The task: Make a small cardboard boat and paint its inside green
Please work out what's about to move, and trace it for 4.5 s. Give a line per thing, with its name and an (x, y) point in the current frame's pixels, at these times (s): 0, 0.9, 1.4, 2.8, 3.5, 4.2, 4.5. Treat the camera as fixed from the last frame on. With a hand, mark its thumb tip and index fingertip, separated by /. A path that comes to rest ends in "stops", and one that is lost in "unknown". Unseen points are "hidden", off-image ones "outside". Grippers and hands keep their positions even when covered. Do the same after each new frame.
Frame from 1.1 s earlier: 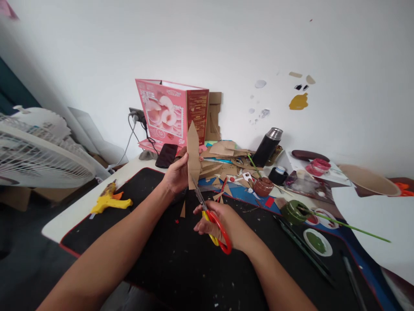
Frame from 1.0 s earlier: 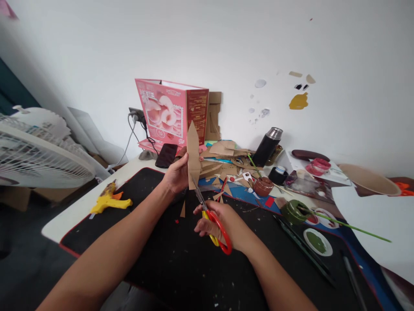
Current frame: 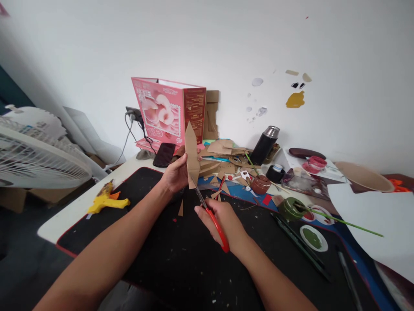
right hand: (192, 209)/(200, 216) (185, 230)/(192, 214) (187, 221)/(192, 212) (197, 208)/(200, 214) (200, 208)/(201, 214) (201, 208)/(202, 216) (198, 211)/(200, 219)

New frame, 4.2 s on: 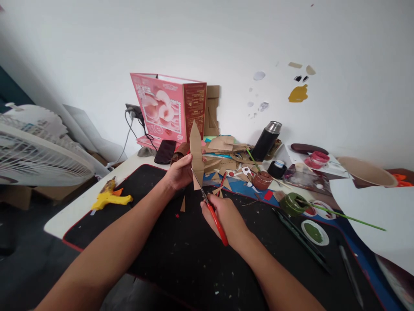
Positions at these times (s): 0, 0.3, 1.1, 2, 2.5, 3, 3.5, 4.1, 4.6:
scissors with red and yellow handles: (211, 210) (206, 212) (225, 193) (241, 188) (237, 191) (240, 203) stops
flat pointed cardboard piece: (197, 154) (196, 154) (191, 151) (199, 164) (207, 169) (220, 185) (219, 183) (220, 183) (225, 180)
left hand: (194, 155)/(200, 153) (194, 154)/(200, 154) (189, 146)/(197, 147) (205, 161)/(208, 161) (215, 168)/(213, 171) (226, 189)/(221, 196) (225, 188)/(219, 195) stops
right hand: (202, 204)/(204, 212) (200, 207)/(201, 215) (210, 186)/(215, 194) (242, 186)/(244, 185) (239, 182)/(239, 183) (228, 174)/(230, 184) (233, 171)/(234, 185) (230, 172)/(233, 186) (234, 170)/(238, 186)

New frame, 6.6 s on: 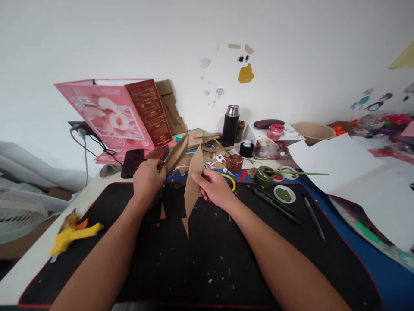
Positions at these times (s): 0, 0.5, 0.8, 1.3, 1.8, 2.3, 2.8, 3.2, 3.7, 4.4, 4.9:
flat pointed cardboard piece: (193, 181) (199, 173) (200, 170) (210, 166) (210, 169) (209, 168) (210, 166) (217, 162) (215, 161) (214, 163) (213, 165)
cardboard boat hull: (176, 155) (187, 167) (193, 169) (206, 184) (205, 188) (204, 188) (205, 187) (209, 181) (209, 182) (208, 183) (204, 185)
triangular cardboard scrap: (186, 225) (186, 225) (186, 225) (186, 225) (172, 219) (162, 213) hidden hidden hidden hidden hidden
left hand: (164, 166)/(164, 166) (180, 174)/(178, 169) (184, 177)/(182, 171) (189, 201)/(188, 199) unknown
right hand: (190, 173)/(200, 185) (197, 165)/(205, 179) (198, 164)/(208, 178) (210, 155)/(204, 162) (208, 156)/(201, 162) (208, 155)/(200, 162) (209, 154)/(202, 162) (215, 149)/(208, 160) (214, 149)/(206, 156) (213, 150)/(205, 157) (211, 152)/(205, 158)

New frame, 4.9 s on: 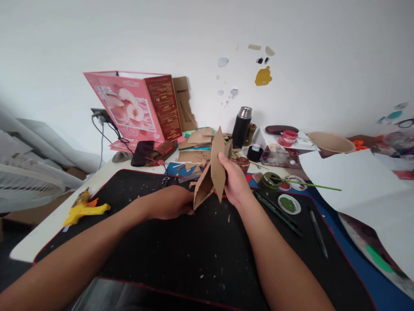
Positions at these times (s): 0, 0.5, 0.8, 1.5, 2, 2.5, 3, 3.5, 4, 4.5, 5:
flat pointed cardboard piece: (218, 164) (222, 163) (220, 165) (211, 171) (198, 180) (196, 178) (195, 175) (190, 171) (189, 171) (183, 165) (181, 164)
cardboard boat hull: (206, 181) (211, 176) (209, 178) (201, 186) (193, 200) (193, 198) (194, 195) (191, 193) (191, 193) (186, 184) (187, 187)
left hand: (191, 209)/(196, 210) (198, 172)/(198, 168) (195, 183)/(195, 182) (200, 158)/(200, 157) (196, 172)/(201, 173) (193, 174)/(198, 166) (193, 169)/(192, 160) (190, 167)/(191, 159) (192, 167)/(192, 159) (186, 161)/(181, 153) (185, 162)/(185, 157)
right hand: (217, 151)/(211, 156) (219, 150)/(216, 157) (217, 151)/(213, 159) (209, 155)/(205, 163) (195, 166)/(194, 170) (193, 169)/(191, 171) (191, 169)/(193, 177) (189, 173)/(190, 179) (188, 172)/(190, 183) (188, 182)/(195, 183) (185, 176)/(188, 184)

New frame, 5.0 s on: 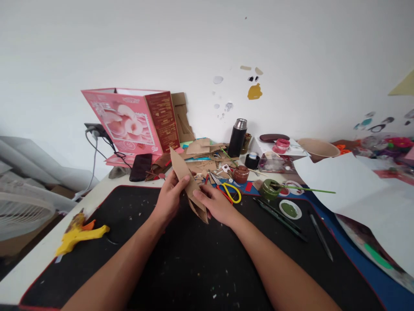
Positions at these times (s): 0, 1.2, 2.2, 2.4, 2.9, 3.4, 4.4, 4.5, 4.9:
cardboard boat hull: (193, 200) (186, 197) (188, 198) (189, 197) (189, 197) (190, 199) (190, 204) (191, 203) (189, 211)
left hand: (190, 175)/(189, 170) (182, 170)/(179, 167) (186, 174)/(180, 166) (186, 173)/(181, 169) (187, 174)/(181, 168) (186, 174)/(180, 166) (186, 173)/(186, 170) (186, 173)/(188, 171) (191, 177)/(192, 175)

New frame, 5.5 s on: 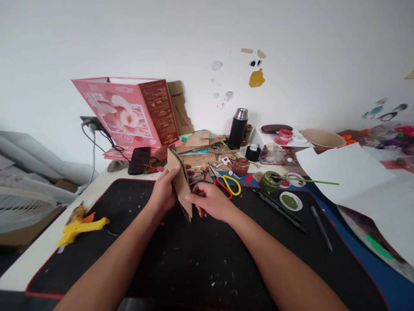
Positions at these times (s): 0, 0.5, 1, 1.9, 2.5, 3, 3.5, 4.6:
flat pointed cardboard piece: (180, 182) (182, 186) (187, 187) (187, 193) (175, 192) (184, 203) (182, 203) (183, 193)
cardboard boat hull: (185, 181) (188, 186) (192, 182) (195, 193) (182, 190) (191, 202) (189, 204) (190, 200)
left hand: (182, 166)/(184, 165) (188, 167)/(186, 166) (191, 171)/(191, 167) (191, 174)/(195, 169) (184, 165)/(189, 167) (201, 180)/(202, 179) (200, 181)/(203, 180) (201, 189)/(203, 176)
right hand: (184, 196)/(192, 199) (187, 186)/(195, 191) (184, 189)/(189, 184) (185, 188)/(188, 191) (192, 176)/(197, 183) (204, 168)/(208, 172) (208, 165)/(212, 166) (211, 162)/(216, 170)

